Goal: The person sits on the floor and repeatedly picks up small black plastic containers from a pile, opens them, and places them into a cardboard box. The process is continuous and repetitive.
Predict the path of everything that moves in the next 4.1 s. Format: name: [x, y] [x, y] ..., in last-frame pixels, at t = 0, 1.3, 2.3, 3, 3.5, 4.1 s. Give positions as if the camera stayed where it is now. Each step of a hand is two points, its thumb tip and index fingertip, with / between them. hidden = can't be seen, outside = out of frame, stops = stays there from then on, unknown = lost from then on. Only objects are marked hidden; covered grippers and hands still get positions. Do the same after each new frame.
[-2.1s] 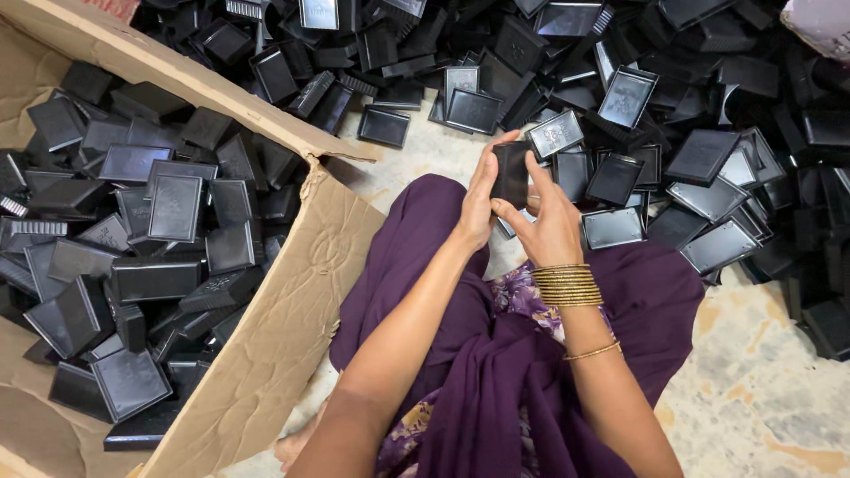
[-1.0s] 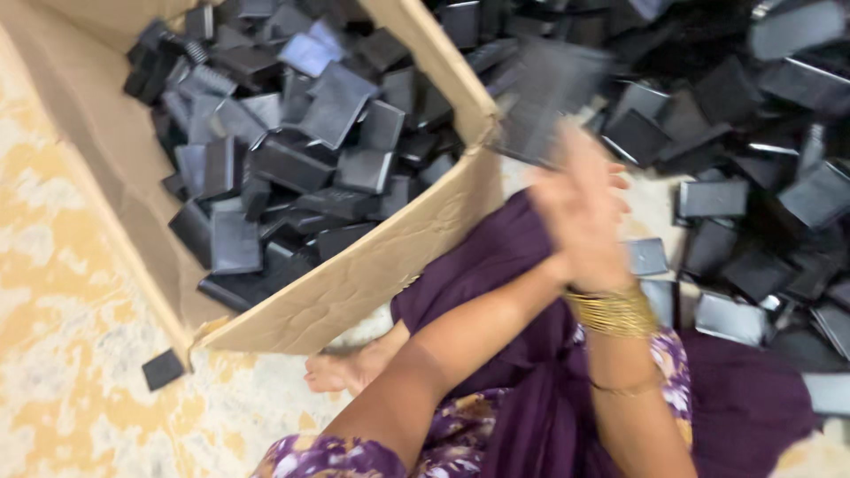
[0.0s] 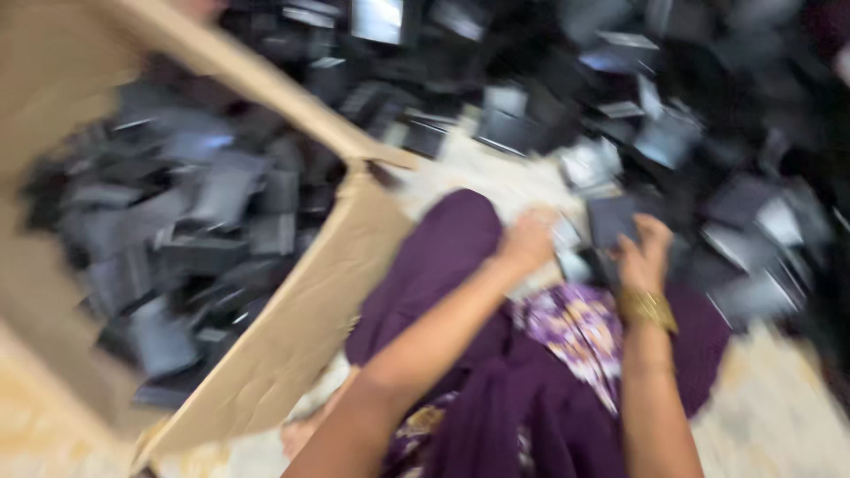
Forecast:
black plastic container half: [611, 220] [568, 224] [547, 220] [509, 250] [247, 174] hidden
shiny black container half: [564, 236] [567, 339] [530, 230] [510, 268] [240, 170] hidden
left hand: [553, 232]/[566, 206] [563, 211]/[559, 184] [529, 200]/[547, 185] [454, 181]/[480, 218] [442, 182]/[475, 176] [474, 174]/[482, 166]
right hand: [621, 237]/[640, 214] [570, 242]/[584, 207] [526, 242]/[570, 185] [515, 273]/[525, 254] [401, 247]/[403, 198] [558, 161]/[565, 149]

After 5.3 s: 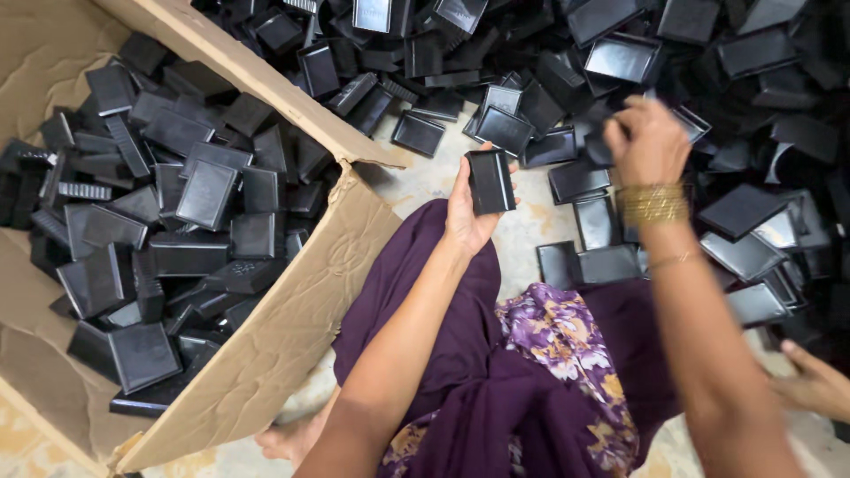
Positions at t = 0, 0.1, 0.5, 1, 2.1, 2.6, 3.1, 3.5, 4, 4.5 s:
black plastic container half: [490, 181] [492, 181] [488, 183] [502, 189] [527, 203] [515, 237] [351, 197] [216, 164] stops
black plastic container lid: [600, 143] [557, 144] [557, 182] [514, 202] [533, 202] [519, 236] [353, 196] [216, 164] stops
black plastic container half: hidden hidden hidden hidden hidden hidden hidden hidden [570, 166] [545, 151]
left hand: [462, 159]/[489, 143] [465, 160]/[490, 146] [479, 165]/[493, 146] [497, 163]/[506, 149] [506, 171]/[528, 159] [488, 170]/[503, 197] [441, 169]/[465, 167] [455, 169]/[477, 171] [487, 176]/[491, 170] [472, 168]/[480, 165]
right hand: [611, 124]/[617, 122] [589, 146]/[593, 151] [581, 192]/[568, 194] [527, 235]/[525, 194] [524, 232]/[553, 182] [514, 256]/[530, 236] [342, 259]/[352, 192] [599, 162]/[625, 130] [585, 157]/[582, 144] [517, 175]/[539, 164]

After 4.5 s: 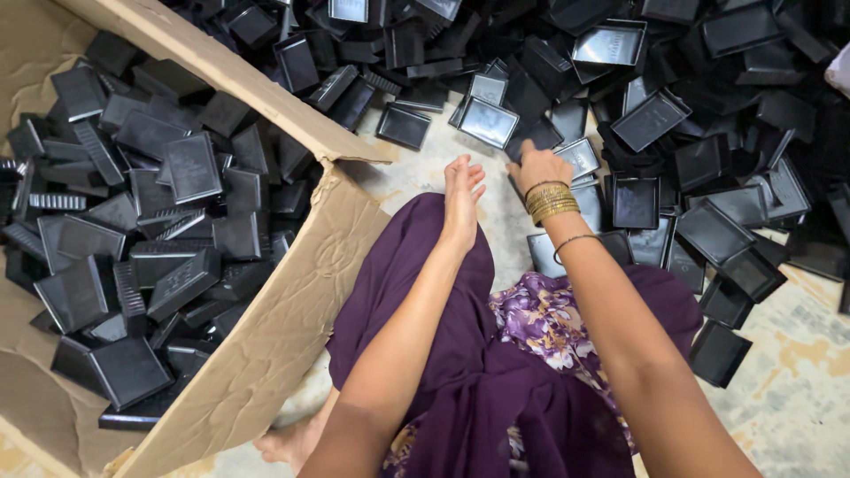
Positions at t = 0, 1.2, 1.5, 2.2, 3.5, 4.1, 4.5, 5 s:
black plastic container half: [534, 139] [510, 161] [510, 171] [506, 184] [494, 218] hidden hidden hidden
black plastic container lid: hidden hidden [532, 229] [541, 201] [498, 218] hidden hidden hidden
black plastic container half: hidden hidden hidden hidden hidden hidden [705, 231] [731, 385]
left hand: [460, 160]/[468, 157] [498, 146]/[506, 138] [495, 146]/[506, 134] [492, 158]/[518, 146] [463, 163]/[482, 186] [405, 161]/[438, 164] [475, 160]/[494, 172] [535, 290]/[542, 282]
right hand: [507, 166]/[528, 153] [503, 195]/[536, 157] [523, 220]/[542, 177] [530, 196]/[566, 161] [495, 243]/[505, 213] [359, 241]/[360, 181] [693, 253]/[710, 234] [768, 362]/[776, 360]

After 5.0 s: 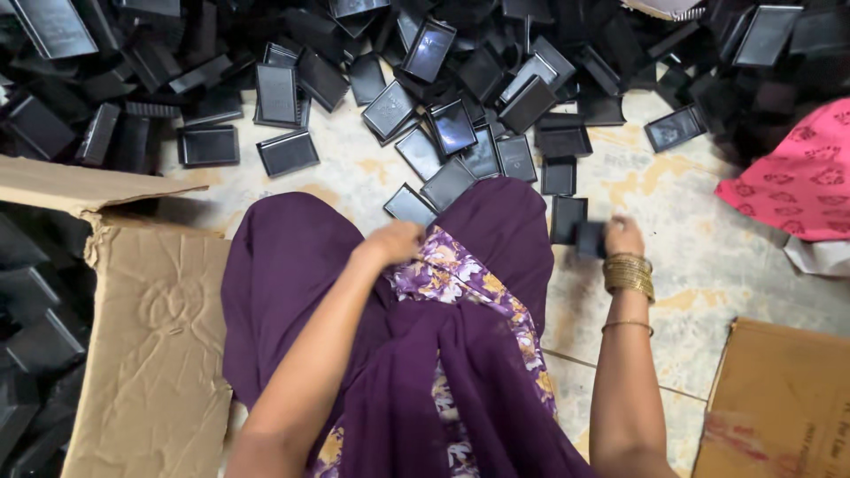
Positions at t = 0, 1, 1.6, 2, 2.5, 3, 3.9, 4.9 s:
shiny black container lid: hidden [430, 44] [414, 141] [504, 214] [540, 168] [373, 184] [365, 213] hidden
black plastic container half: hidden hidden hidden hidden [414, 111] [366, 206] [360, 219] hidden
left hand: [417, 243]/[421, 233] [352, 148]/[298, 124] [356, 130]/[334, 111] [374, 118]/[378, 93] [430, 133]/[428, 121] [327, 185]/[336, 150] [305, 184]/[326, 179] outside
right hand: [607, 208]/[612, 204] [414, 67]/[428, 48] [400, 107]/[409, 109] [491, 209]/[524, 190] [522, 196]/[540, 180] [368, 217]/[385, 167] [370, 239]/[371, 197] [390, 253]/[356, 231]

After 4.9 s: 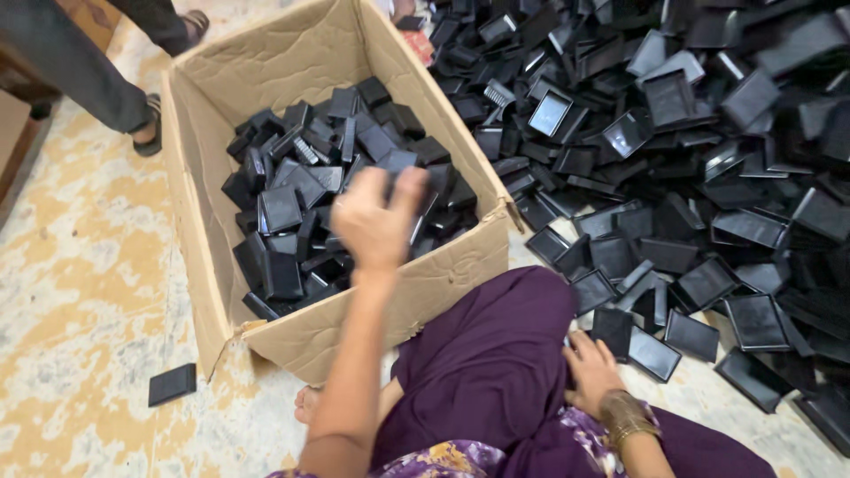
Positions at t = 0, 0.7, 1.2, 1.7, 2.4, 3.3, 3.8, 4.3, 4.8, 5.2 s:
ribbed black container half: hidden hidden hidden hidden [549, 246] [622, 276] [614, 273] [602, 269] [603, 320] [603, 320]
black plastic container lid: hidden hidden hidden hidden hidden hidden [653, 262] [662, 257] [713, 264] [668, 273]
open cardboard box: [332, 193] [348, 188] [346, 196] [366, 221] stops
left hand: [427, 181]/[391, 198] [439, 237]/[440, 218] [388, 293]/[410, 312] [398, 344]/[426, 372] [613, 343]/[593, 374] [632, 297]/[626, 246] [600, 239]/[616, 235] [583, 232]/[597, 226] [591, 319]/[598, 283] [574, 306]/[584, 294]
right hand: [572, 388]/[565, 347] [610, 299]/[618, 279] [566, 319]/[572, 290] [613, 301]/[612, 288] [548, 265]/[547, 258] [582, 315]/[588, 302] [623, 281]/[631, 272] [615, 286]/[638, 265] [672, 288]/[700, 271] [636, 295]/[662, 276]

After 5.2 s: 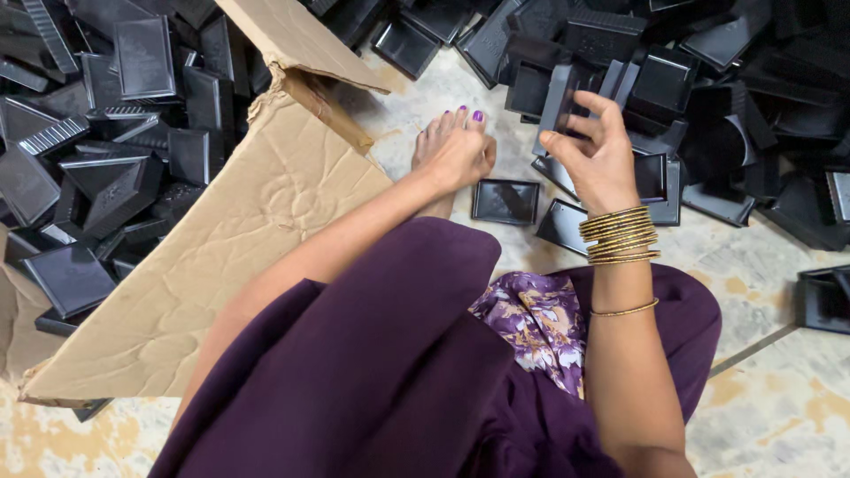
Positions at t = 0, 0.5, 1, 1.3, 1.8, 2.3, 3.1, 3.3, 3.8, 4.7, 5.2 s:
ribbed black container half: [505, 202] [521, 133] [502, 113] [502, 117] [513, 121] [485, 146] [110, 107] stops
black plastic container lid: [555, 109] [588, 112] [549, 107] [521, 117] [520, 120] [487, 144] [110, 107] stops
ribbed black container half: hidden hidden hidden hidden hidden hidden [517, 69] [490, 111] [472, 125] [477, 129] [488, 119]
black plastic container lid: hidden hidden [624, 95] [624, 95] [624, 95] [624, 95] [624, 95] [624, 95] [588, 91] [505, 125] [507, 121]
left hand: [485, 168]/[494, 148] [507, 132]/[501, 120] [479, 86]/[498, 57] [490, 92]/[503, 55] [482, 99]/[502, 57] [481, 107]/[445, 115] [469, 92]/[442, 55] [477, 56]/[495, 43] [444, 76]/[486, 75] [461, 82]/[497, 75] [458, 85]/[466, 74]
right hand: [548, 136]/[582, 94] [553, 144]/[592, 87] [520, 144]/[556, 79] [500, 151]/[535, 89] [485, 155]/[528, 89] [478, 172]/[488, 142] [507, 129]/[519, 126] [534, 123]/[552, 112] [572, 106]/[593, 105] [477, 156]/[520, 97] [475, 158]/[502, 123]

